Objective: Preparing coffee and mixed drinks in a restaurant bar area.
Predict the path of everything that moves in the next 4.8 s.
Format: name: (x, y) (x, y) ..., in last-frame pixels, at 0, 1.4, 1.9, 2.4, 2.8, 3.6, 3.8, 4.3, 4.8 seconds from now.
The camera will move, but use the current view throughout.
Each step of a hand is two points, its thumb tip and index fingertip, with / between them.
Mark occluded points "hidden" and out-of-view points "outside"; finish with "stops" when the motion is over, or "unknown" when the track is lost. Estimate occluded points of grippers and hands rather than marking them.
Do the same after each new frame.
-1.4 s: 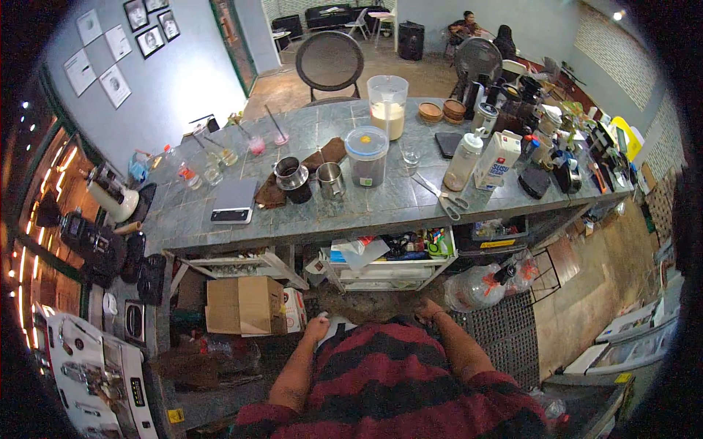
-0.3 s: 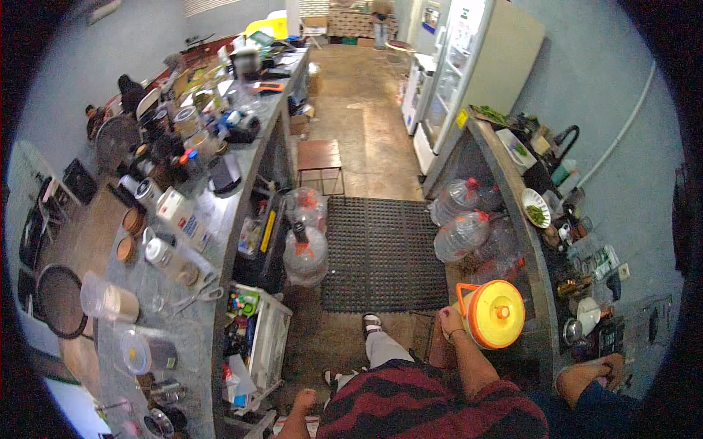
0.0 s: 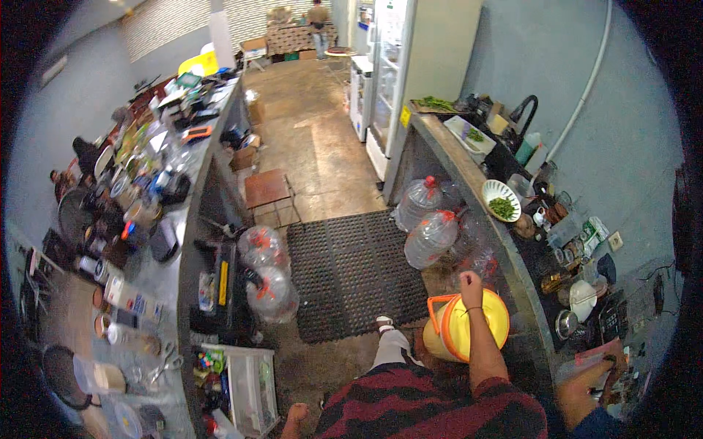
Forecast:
short clear drinking glass: hidden (585, 215) (566, 194) (480, 123) (246, 433) outside outside outside outside
left hand: (305, 401)/(309, 403) (315, 331)/(312, 335) (330, 323)/(324, 325) (332, 336)/(326, 332) (282, 426)/(246, 427) outside outside outside outside
right hand: (463, 275)/(463, 276) (584, 217)/(591, 221) unknown

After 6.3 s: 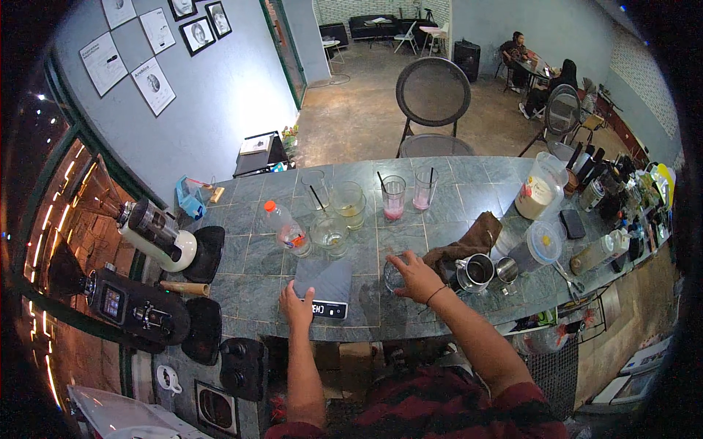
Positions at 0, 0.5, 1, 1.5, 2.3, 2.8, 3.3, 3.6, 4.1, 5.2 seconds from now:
short clear drinking glass: (397, 274) (400, 273) (400, 273) (400, 273) (388, 276) (385, 279) (385, 297) (388, 307) (387, 310) (398, 303)
gray digital scale: (322, 288) (321, 288) (281, 285) (276, 288) stops
metal coffee drip filter: (476, 272) (476, 272) (476, 272) (476, 272) (476, 272) (478, 270) (421, 286) (399, 290) (389, 292) (397, 289)
clear plastic container of ground coffee: (533, 249) (533, 249) (533, 249) (533, 249) (533, 249) (533, 249) (533, 249) (533, 249) (533, 249) (549, 267)
round blue-rimmed plastic lid: (544, 243) (544, 243) (544, 243) (544, 243) (544, 243) (544, 243) (544, 243) (544, 243) (544, 243) (549, 260)
left hand: (311, 290)/(290, 282) (301, 293)/(293, 287) (257, 292)/(253, 286) (404, 331)/(398, 326) (402, 287)/(365, 266) (397, 289)/(367, 272) (403, 309)/(371, 285) (408, 307)/(388, 283) (401, 314)/(386, 293) (553, 284)/(560, 240)
right hand: (397, 293)/(390, 256) (332, 302)/(350, 281) (300, 298)/(306, 276) (449, 348)/(448, 346) (499, 321)/(502, 297) (470, 290)/(482, 253) (416, 305)/(423, 267) (396, 306)/(400, 268) (426, 301)/(444, 270) (530, 288)/(562, 253)

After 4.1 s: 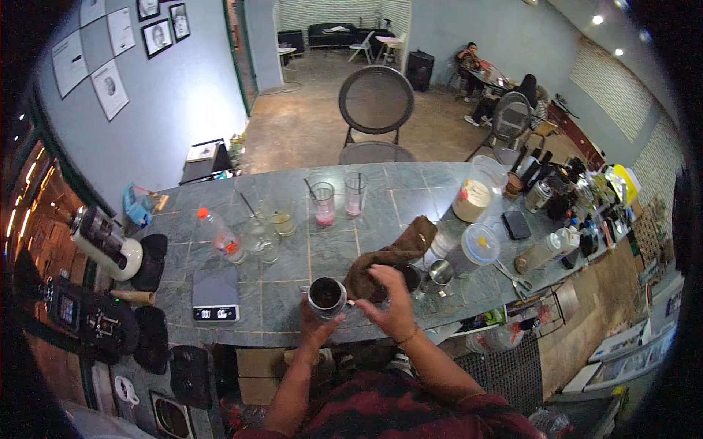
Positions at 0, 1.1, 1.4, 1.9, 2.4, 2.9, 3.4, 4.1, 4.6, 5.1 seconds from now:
clear plastic container of ground coffee: (475, 250) (496, 269) (492, 266) (505, 275) (511, 276) (429, 331) (361, 366) (348, 368) (339, 368) (333, 368)
round blue-rimmed plastic lid: (481, 244) (508, 257) (477, 223) (443, 241) stops
metal spoon: hidden hidden (493, 265) (504, 272) (509, 277) (430, 324) (402, 349) (362, 379) (363, 378) (360, 371)
left hand: (342, 318)/(325, 297) (499, 285)/(505, 243) (483, 239)/(458, 207) (453, 242)/(435, 241) (471, 283)/(458, 271) (386, 329)/(409, 312) (324, 361)/(348, 332) (305, 366)/(324, 334) (292, 371)/(311, 338) (289, 372)/(308, 341)
right hand: (359, 304)/(375, 273) (476, 290)/(508, 256) (483, 294)/(507, 257) (494, 303)/(518, 263) (502, 309)/(526, 261) (439, 374)/(470, 306) (383, 373)/(384, 368) (384, 396)/(383, 383) (384, 378)/(387, 379) (383, 369)/(380, 374)

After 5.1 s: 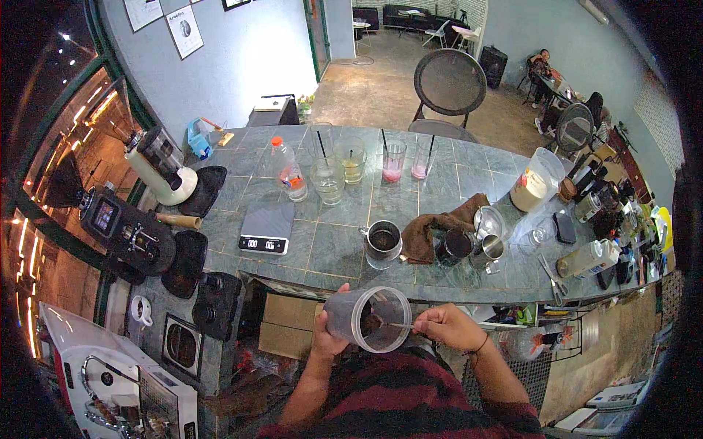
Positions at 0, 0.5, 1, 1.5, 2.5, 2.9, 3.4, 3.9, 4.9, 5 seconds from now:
clear plastic container of ground coffee: (368, 318) (370, 311) (370, 309) (341, 293) (347, 297) (343, 292) (352, 294) (351, 293) (432, 323) (450, 319)
metal spoon: (395, 325) (400, 313) (407, 292) (406, 245) (357, 308) (377, 290) (380, 289) (390, 277) hidden hidden
left hand: (323, 313)/(348, 288) (325, 310)/(346, 288) (327, 318)/(348, 298) (298, 296)/(325, 282) (306, 291)/(329, 269) (300, 290)/(325, 271) (309, 291)/(334, 274) (309, 295)/(335, 279) (398, 301)/(420, 305) (408, 300)/(429, 307)
right hand: (419, 327)/(414, 332) (425, 313)/(421, 321) (432, 290)/(431, 299) (419, 262)/(425, 258) (373, 308)/(374, 307) (401, 289)/(399, 297) (403, 290)/(402, 297) (417, 276)/(414, 286) (449, 356)/(473, 283) (458, 357)/(488, 283)

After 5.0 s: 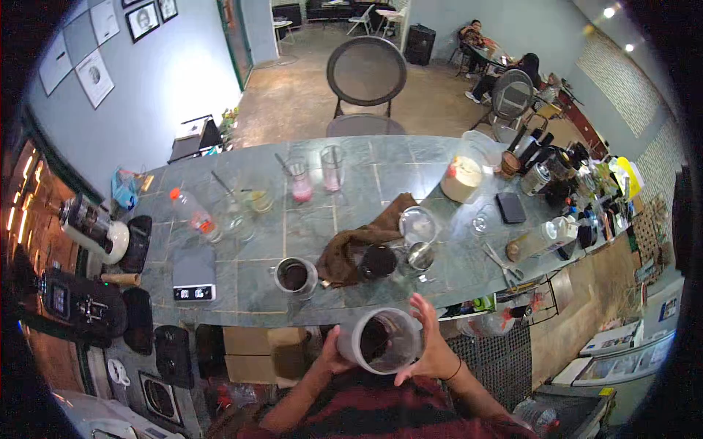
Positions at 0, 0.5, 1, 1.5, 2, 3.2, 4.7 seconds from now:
clear plastic container of ground coffee: (381, 340) (492, 257) (471, 242) (464, 243) (456, 239) (454, 235) hidden
round blue-rimmed plastic lid: (418, 226) (418, 226) (397, 228) (468, 214) (465, 229) (453, 226) hidden
metal spoon: hidden (496, 256) (472, 241) (464, 243) hidden hidden hidden
small steel gooseneck pitcher: (420, 259) (420, 259) (420, 259) (420, 259) (420, 259) (420, 259) (567, 415)
left hand: (338, 323)/(366, 322) (450, 252)/(443, 242) (401, 215)/(396, 205) (473, 230)/(470, 216) (483, 252)/(474, 224) (506, 286)/(502, 274) (531, 376)/(527, 378)
right hand: (391, 383)/(412, 304) (477, 287)/(515, 240) (457, 270)/(493, 227) (452, 267)/(476, 225) (448, 262)/(466, 222) (460, 260)/(477, 233) (545, 422)/(537, 420)

